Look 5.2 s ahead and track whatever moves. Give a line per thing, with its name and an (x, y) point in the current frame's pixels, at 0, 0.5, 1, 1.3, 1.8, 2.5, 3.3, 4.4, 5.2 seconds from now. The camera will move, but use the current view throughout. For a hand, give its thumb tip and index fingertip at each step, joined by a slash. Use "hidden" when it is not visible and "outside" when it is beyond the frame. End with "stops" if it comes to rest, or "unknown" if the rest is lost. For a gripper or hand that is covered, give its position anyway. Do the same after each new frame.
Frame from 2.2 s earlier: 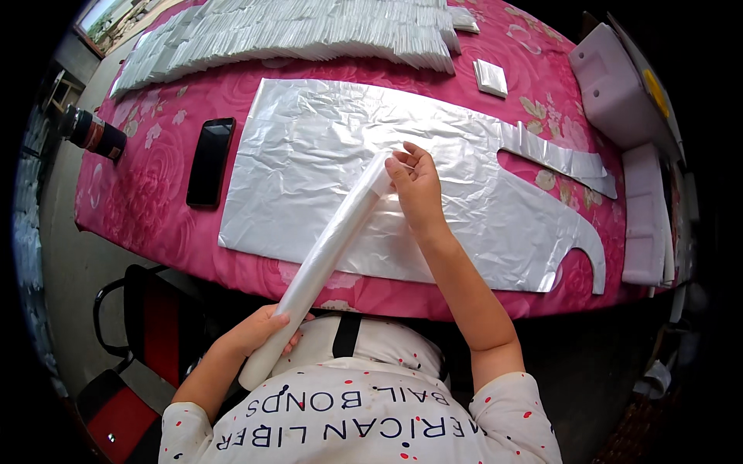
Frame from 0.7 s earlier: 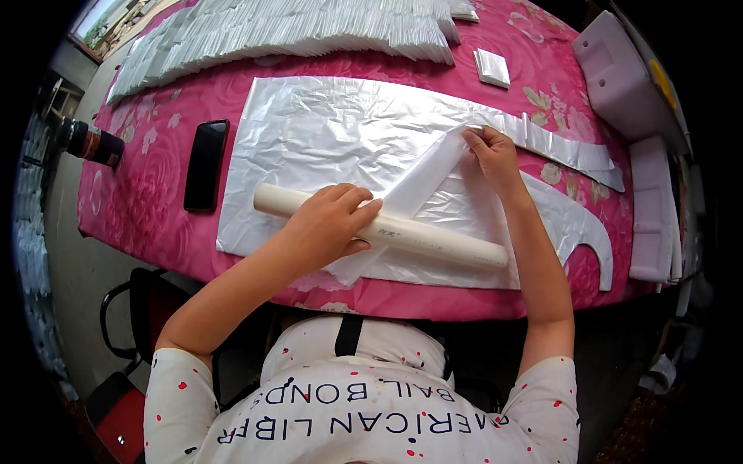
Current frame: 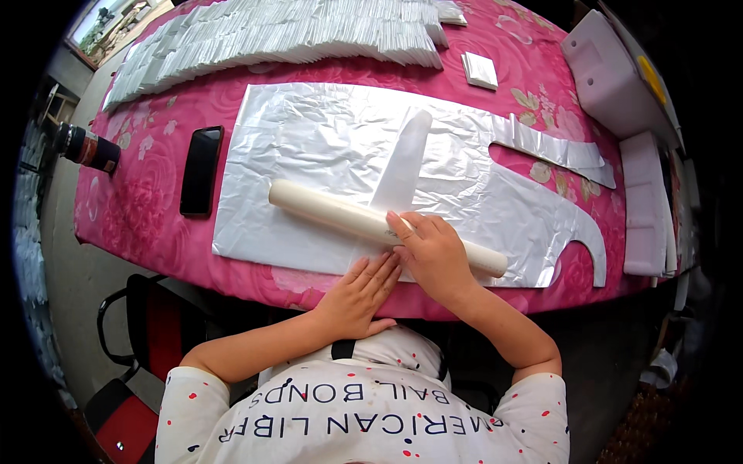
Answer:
cream plastic pipe: (388, 229) (453, 217) (420, 138) stops
white plastic apron: (391, 200) (392, 210) (395, 210) (392, 228) (394, 228) (399, 212) (394, 242) (403, 223) (309, 283)
left hand: (395, 325)/(393, 269) (370, 316)/(399, 273) (378, 307)/(405, 289) (367, 320)/(392, 304) (376, 294)/(388, 239) (393, 257)/(391, 209) (367, 275)/(393, 251) (419, 254)/(398, 187) (293, 312)/(299, 309)
right hand: (402, 247)/(395, 215) (473, 242)/(473, 210) (430, 158)/(420, 128) (429, 223)/(399, 194) (410, 262)/(396, 244) (406, 224)/(418, 198) (413, 263)/(397, 253) (411, 239)/(426, 238) (270, 318)/(259, 289)

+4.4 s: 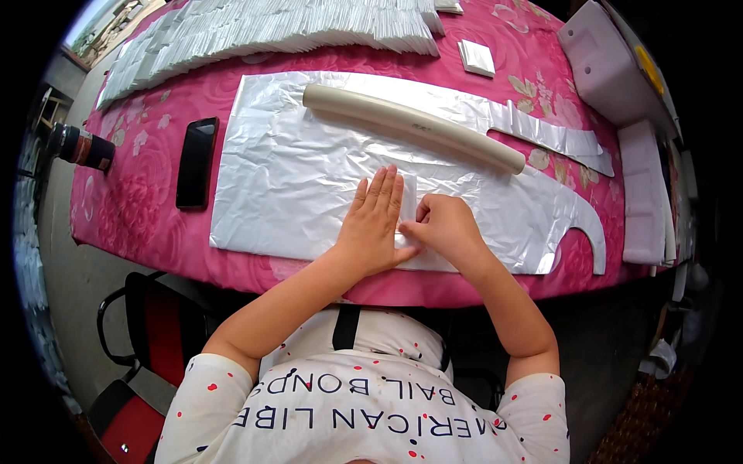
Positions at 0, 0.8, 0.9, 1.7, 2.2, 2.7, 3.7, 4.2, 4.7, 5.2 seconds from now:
white plastic apron: (402, 211) (308, 274) (331, 243) (475, 67) (473, 63) hidden hidden hidden hidden hidden
small stack of folded white aprons: (476, 58) (476, 58) (476, 58) (476, 58) (472, 56) (385, 215) (477, 32) (437, 39) (432, 35) (439, 33)
left hand: (418, 242)/(397, 175) (293, 304)/(298, 300) (297, 305)/(298, 300) (323, 271)/(327, 245) (340, 261)/(347, 230) (384, 240)/(382, 175) (373, 231)/(364, 174) (370, 230)/(364, 177) (371, 229)/(365, 179) (370, 218)/(363, 173)
right hand: (410, 227)/(425, 226) (269, 310)/(257, 281) (289, 304)/(280, 286) (482, 73)/(492, 81) (479, 69)/(483, 76) (386, 210)/(373, 219) (479, 67)/(481, 62) (439, 77)/(444, 53) (437, 70)/(446, 50) (465, 180)/(472, 150)

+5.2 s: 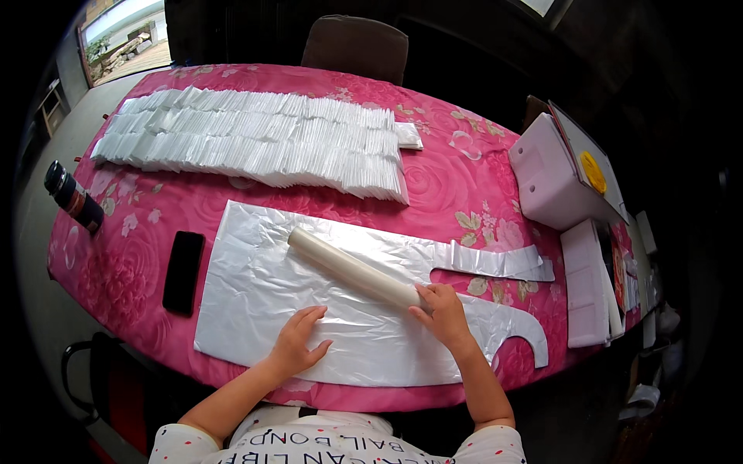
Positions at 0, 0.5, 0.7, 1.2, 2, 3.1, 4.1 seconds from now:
cream plastic pipe: (366, 278) (372, 324) (385, 327) (410, 337) (390, 333) (410, 341) (412, 344)
white plastic apron: (348, 299) (348, 299) (404, 314) (412, 329) (352, 310) (359, 307) (344, 299)
left hand: (330, 343)/(325, 308) (375, 374)/(378, 328) (393, 375)/(398, 333) (422, 384)/(431, 351) (238, 296)/(242, 273) unknown
right hand: (410, 311)/(417, 286) (434, 346)/(442, 321) (518, 330)/(525, 318) (500, 337)/(507, 337) (380, 416)/(393, 414) (422, 267)/(413, 271) (279, 280)/(276, 267)

